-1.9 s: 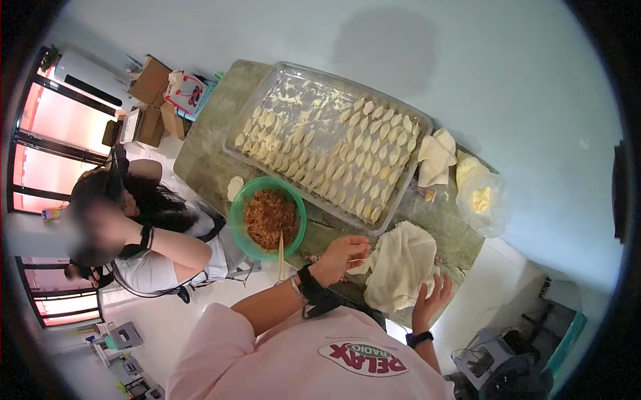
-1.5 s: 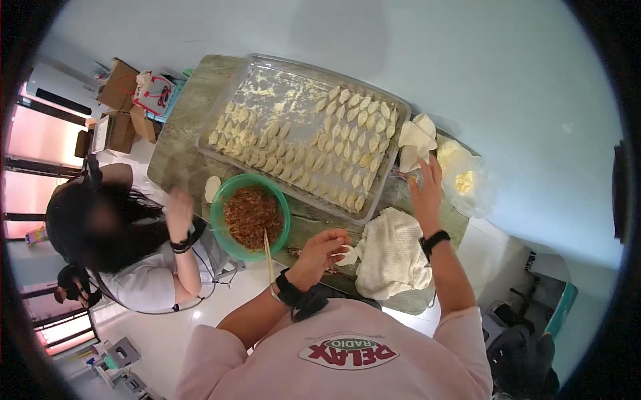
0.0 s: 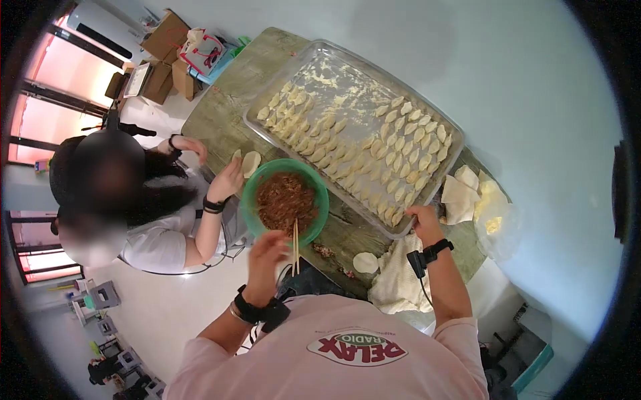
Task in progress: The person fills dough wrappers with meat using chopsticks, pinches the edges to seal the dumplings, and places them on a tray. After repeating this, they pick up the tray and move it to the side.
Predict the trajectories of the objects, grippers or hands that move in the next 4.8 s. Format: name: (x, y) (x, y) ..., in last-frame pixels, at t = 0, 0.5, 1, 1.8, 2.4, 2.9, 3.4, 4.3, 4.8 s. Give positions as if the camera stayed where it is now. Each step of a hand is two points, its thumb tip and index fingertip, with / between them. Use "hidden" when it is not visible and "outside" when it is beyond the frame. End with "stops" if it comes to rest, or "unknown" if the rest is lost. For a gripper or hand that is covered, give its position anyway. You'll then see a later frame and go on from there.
large metal dumpling tray: (355, 134) (349, 135) (349, 144) (360, 144) (347, 129) (318, 120) (304, 126) (324, 131) (333, 132)
left hand: (281, 244)/(282, 236) (254, 242)/(257, 242) (244, 243)/(246, 242) (331, 193)/(338, 188) (263, 159)/(275, 154) (233, 137)/(248, 133) (235, 200)/(254, 180) (237, 181)/(245, 163) (240, 145)/(253, 137)
right hand: (408, 207)/(413, 212) (406, 211)/(409, 208) (401, 225)/(408, 213) (394, 231)/(403, 211) (453, 86)/(419, 86) (401, 103)/(398, 103) (370, 132)/(368, 129) (463, 128)/(437, 123) (450, 200)/(444, 187)

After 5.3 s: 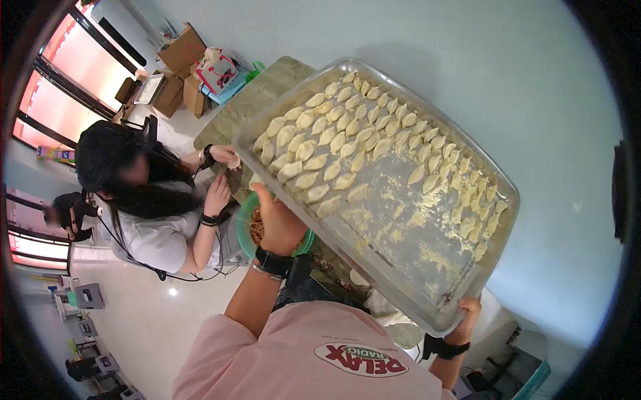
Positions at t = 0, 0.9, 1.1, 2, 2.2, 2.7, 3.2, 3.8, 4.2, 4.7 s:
large metal dumpling tray: (381, 190) (400, 194) (403, 193) (397, 184) (395, 185) (395, 184) (396, 190) stops
raw folded dumpling: hidden hidden hidden hidden hidden hidden hidden hidden (486, 224) (490, 195)
left hand: (255, 181)/(294, 161) (335, 223)/(351, 221) (347, 229)/(358, 229) (376, 238)/(363, 243) (383, 248)/(356, 255) (412, 276)/(370, 275) (464, 281)/(463, 261) (465, 246)/(461, 239) (487, 232)/(486, 218) (490, 208)/(489, 199)
right hand: (463, 299)/(465, 274) (480, 290)/(472, 278) (466, 300)/(470, 284) (469, 277)/(471, 264) (466, 285)/(473, 263) (456, 281)/(478, 257) (509, 353)/(515, 350) (506, 338)/(513, 345) (505, 340)/(508, 348) (503, 338)/(507, 346)

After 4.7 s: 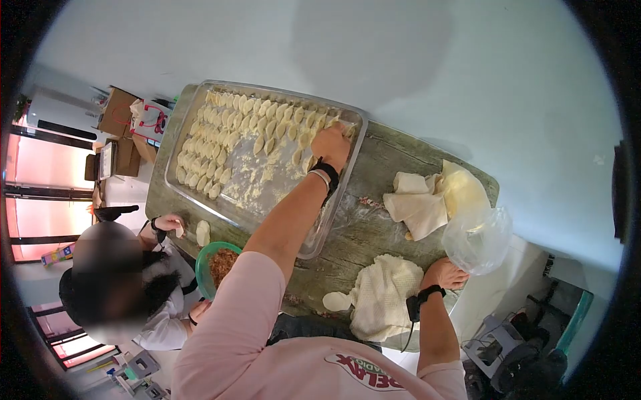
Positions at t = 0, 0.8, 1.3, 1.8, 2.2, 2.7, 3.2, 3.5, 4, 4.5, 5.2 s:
left hand: (344, 138)/(341, 131) (336, 129)/(335, 122) (335, 142)/(325, 133) (343, 150)/(340, 143) (325, 148)/(319, 142) (327, 133)/(322, 124) (320, 123)/(321, 122) (321, 125)/(318, 124) (318, 126)/(319, 121) (319, 122)/(320, 122) (305, 113)/(302, 107)

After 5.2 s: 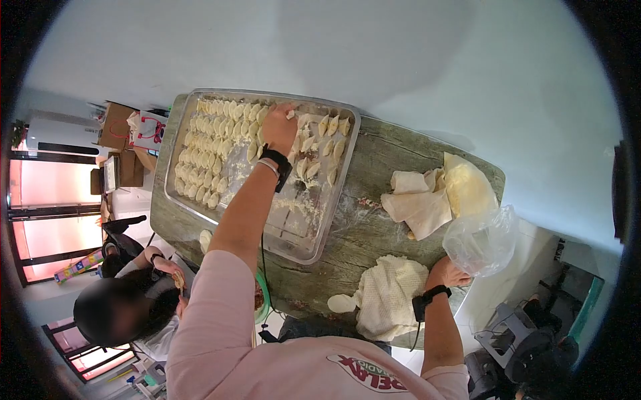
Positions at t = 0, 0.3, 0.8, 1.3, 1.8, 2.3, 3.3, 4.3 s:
raw folded dumpling: (290, 113) (304, 118) (314, 119) stops
left hand: (294, 115)/(291, 109) (298, 125)/(298, 118) (307, 122)/(309, 120) (293, 131)/(293, 127) (292, 127)/(293, 125) (299, 120)/(299, 116) (287, 118)/(282, 121) (282, 131)/(279, 133)

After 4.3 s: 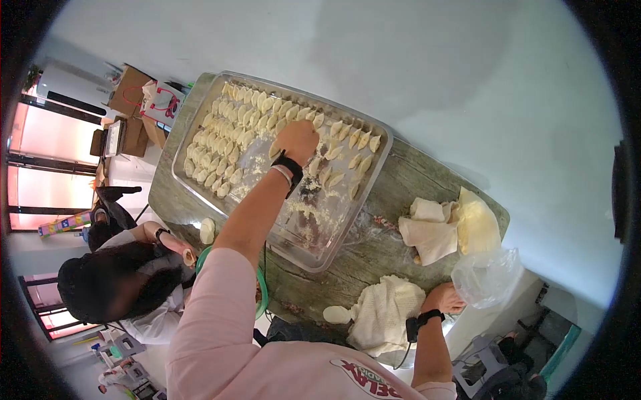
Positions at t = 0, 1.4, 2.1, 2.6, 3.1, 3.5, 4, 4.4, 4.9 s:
left hand: (312, 135)/(308, 135) (332, 152)/(328, 149) (332, 169)/(324, 166) (328, 149)/(327, 149) (334, 149)/(329, 148) (308, 165)/(306, 163) (321, 147)/(321, 146) (322, 145)/(320, 145) (288, 153)/(282, 149)

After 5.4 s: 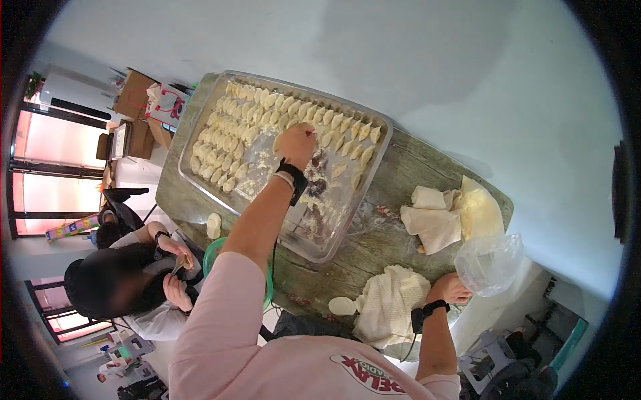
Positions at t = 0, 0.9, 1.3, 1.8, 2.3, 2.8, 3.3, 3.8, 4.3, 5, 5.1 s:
left hand: (313, 137)/(311, 135) (277, 142)/(274, 143) (301, 130)/(297, 129) (304, 135)/(303, 132) (297, 134)/(299, 134) (325, 160)/(326, 155) (344, 174)/(340, 169) (354, 186)/(348, 183) (354, 179)/(350, 178) (347, 175)/(340, 172) (347, 176)/(340, 170)

